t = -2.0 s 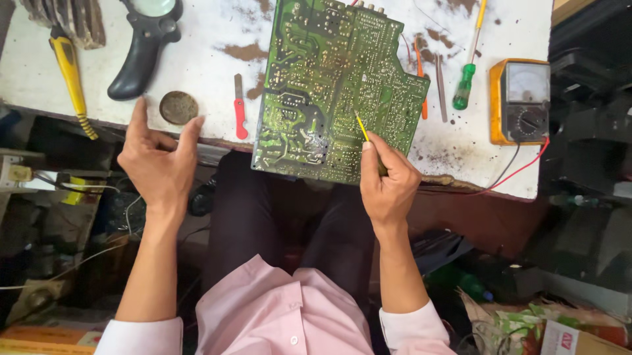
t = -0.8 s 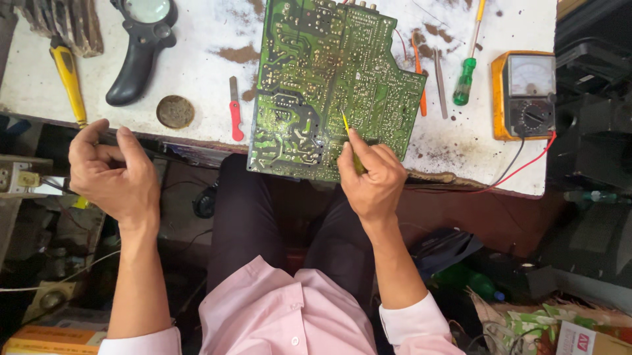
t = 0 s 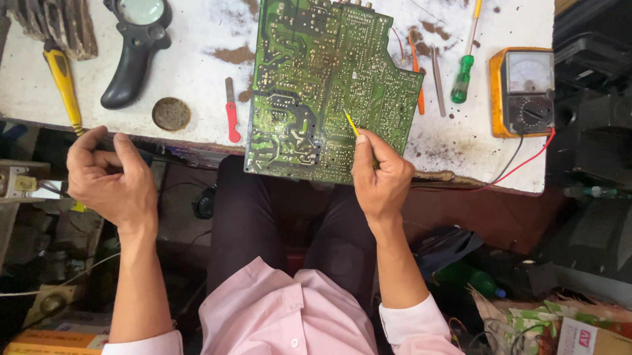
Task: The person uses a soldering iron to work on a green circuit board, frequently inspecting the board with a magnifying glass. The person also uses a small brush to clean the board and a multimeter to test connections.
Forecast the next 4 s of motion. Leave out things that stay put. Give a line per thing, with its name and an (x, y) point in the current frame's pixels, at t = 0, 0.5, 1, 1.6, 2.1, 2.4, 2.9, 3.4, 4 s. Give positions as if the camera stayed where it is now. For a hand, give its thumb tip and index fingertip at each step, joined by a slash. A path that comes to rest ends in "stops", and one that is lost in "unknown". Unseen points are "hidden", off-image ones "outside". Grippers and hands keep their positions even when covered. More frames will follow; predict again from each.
small yellow screwdriver: (355, 131) (349, 127) (346, 131) (345, 127) (338, 134) (336, 136) (337, 134) (327, 132) (327, 132)
left hand: (119, 138)/(105, 129) (119, 137)/(106, 129) (116, 137)/(103, 130) (109, 141)/(96, 134) (110, 136)/(97, 131) (100, 141)/(88, 134) (91, 146)/(77, 135) (83, 147)/(68, 137) (79, 144)/(66, 137)
right hand: (363, 137)/(361, 127) (349, 137)/(354, 123) (342, 142)/(348, 129) (343, 140)/(349, 127) (336, 146)/(341, 133) (335, 145)/(339, 133) (341, 140)/(342, 133) (328, 142)/(332, 132) (322, 143)/(328, 134)

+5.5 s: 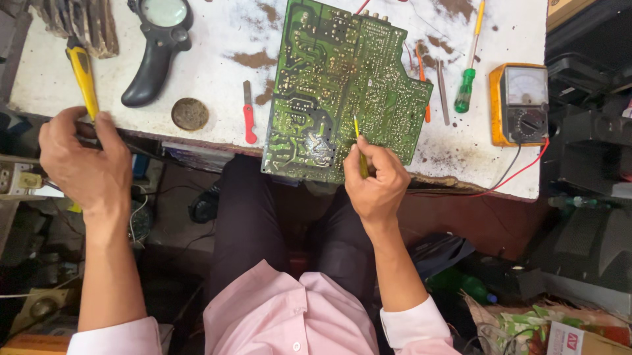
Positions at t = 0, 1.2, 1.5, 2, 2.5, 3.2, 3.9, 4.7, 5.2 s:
small yellow screwdriver: (357, 136) (212, 71) (212, 87) stops
yellow soldering iron: (78, 59) (51, 165) (119, 189) (470, 242) (484, 233) (485, 241) (547, 220) (499, 190) (496, 187)
left hand: (100, 121)/(86, 109) (83, 244)/(67, 238) (147, 279)/(125, 277) (341, 314)/(345, 281) (320, 287)/(313, 248) (374, 246)/(366, 232) (386, 226)/(376, 210) (373, 227)/(366, 217) (371, 227)/(364, 216)
right hand: (355, 145)/(360, 138) (202, 110)/(204, 98) (182, 244)/(149, 225) (519, 274)/(490, 241) (505, 234)/(492, 234) (499, 235)/(499, 251) (558, 226)/(563, 221) (518, 188)/(517, 191) (515, 187)/(515, 189)

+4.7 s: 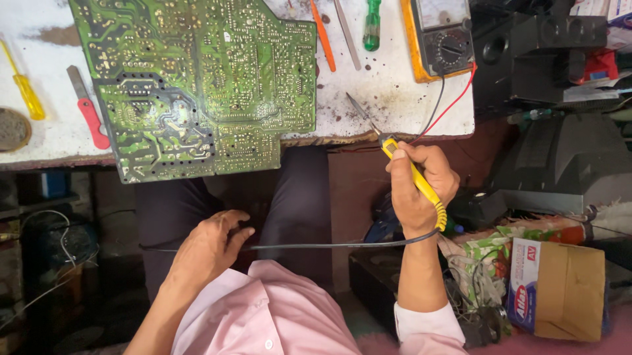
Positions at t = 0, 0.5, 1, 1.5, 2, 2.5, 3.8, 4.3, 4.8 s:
yellow soldering iron: (392, 149) (387, 147) (395, 146) (393, 147) (394, 148) (388, 150) (397, 152) (398, 153) (366, 198)
left hand: (249, 230)/(243, 217) (246, 230)/(240, 217) (248, 230)/(241, 216) (247, 230)/(240, 216) (245, 231)/(238, 216) (242, 233)/(236, 217) (246, 235)/(239, 219) (245, 236)/(239, 218) (205, 259)/(201, 241)
right hand: (402, 149)/(403, 151) (397, 148)/(399, 150) (405, 147)/(408, 147) (402, 147)/(405, 148) (404, 148)/(406, 149) (398, 150)/(400, 153) (408, 154)/(408, 156) (409, 156)/(409, 159) (381, 188)/(372, 204)

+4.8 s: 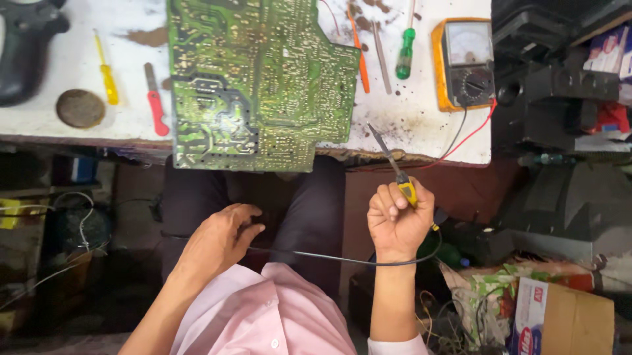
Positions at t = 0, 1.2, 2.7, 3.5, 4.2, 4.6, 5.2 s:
yellow soldering iron: (407, 190) (351, 189) (297, 133) (299, 137) stops
black magnifying glass: (24, 44) outside (228, 121) (223, 121) (221, 124) (220, 125) (213, 125)
left hand: (259, 229)/(255, 214) outside (221, 145)/(212, 129) (220, 148)/(210, 131) (220, 151)/(214, 132) (222, 153)/(214, 135) (218, 155)/(211, 136)
right hand: (421, 183)/(412, 195) (368, 188)/(358, 182) (313, 132)/(307, 135) (315, 137)/(310, 141) (314, 141)/(310, 143) stops

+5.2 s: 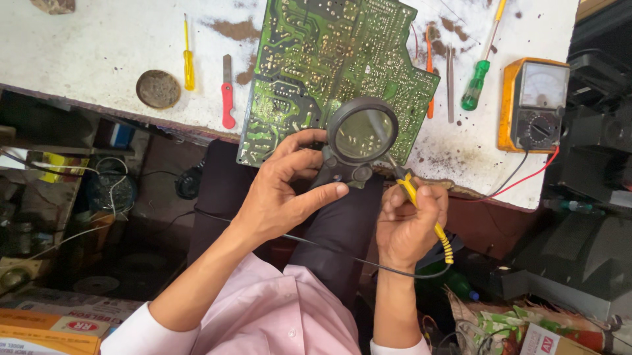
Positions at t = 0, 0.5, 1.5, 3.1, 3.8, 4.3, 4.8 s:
yellow soldering iron: (407, 183) (403, 181) (401, 182) (486, 271) (381, 320) outside outside
black magnifying glass: (346, 163) (346, 162) (344, 162) hidden (138, 51) stops
left hand: (340, 190)/(333, 168) (341, 189)/(333, 166) (340, 192)/(331, 170) (285, 128)/(281, 127) (270, 264)/(269, 248) outside outside
right hand: (427, 190)/(416, 186) (423, 186)/(411, 182) (421, 187)/(412, 184) (502, 277)/(491, 273) (355, 330)/(373, 330) (188, 227)/(192, 207) (202, 146)/(217, 133)

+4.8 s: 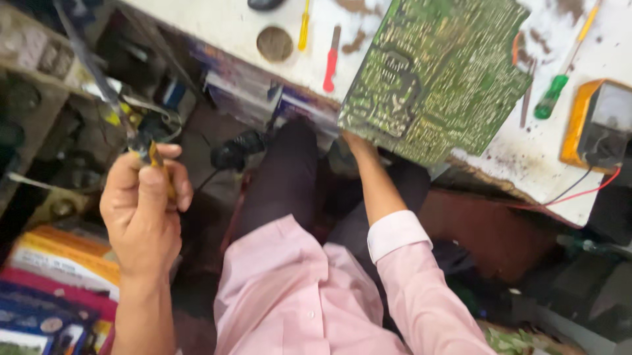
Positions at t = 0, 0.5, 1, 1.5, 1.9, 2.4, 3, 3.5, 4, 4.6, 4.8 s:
yellow soldering iron: (150, 156) (201, 146) (214, 164) (269, 150) (334, 198) (440, 227) (470, 213) (469, 201) (462, 183) stops
wooden tool drawer: hidden (319, 129) (324, 130) (332, 123) hidden hidden hidden hidden hidden hidden hidden
flat gray metal file: hidden hidden hidden (347, 146) (406, 186) (474, 231) (541, 265) (537, 221) (530, 166) (527, 167) (521, 163)
left hand: (148, 167)/(170, 160) (213, 154)/(206, 157) (226, 170)/(222, 168) (277, 157)/(272, 146) (336, 207)/(339, 191) (449, 238)/(442, 223) (481, 217)/(471, 210) (480, 202)/(473, 190) (466, 185)/(468, 168) (467, 173)/(473, 159) (464, 178)/(470, 165)
right hand: (328, 90)/(339, 82) (317, 147)/(325, 137) (340, 103)/(349, 109) (338, 137)/(352, 125) (377, 84)/(384, 74) (496, 235)/(483, 224) (523, 282)/(534, 274) (524, 230)/(542, 207) (525, 179)/(533, 165) (523, 177)/(529, 164) (513, 185)/(517, 173)

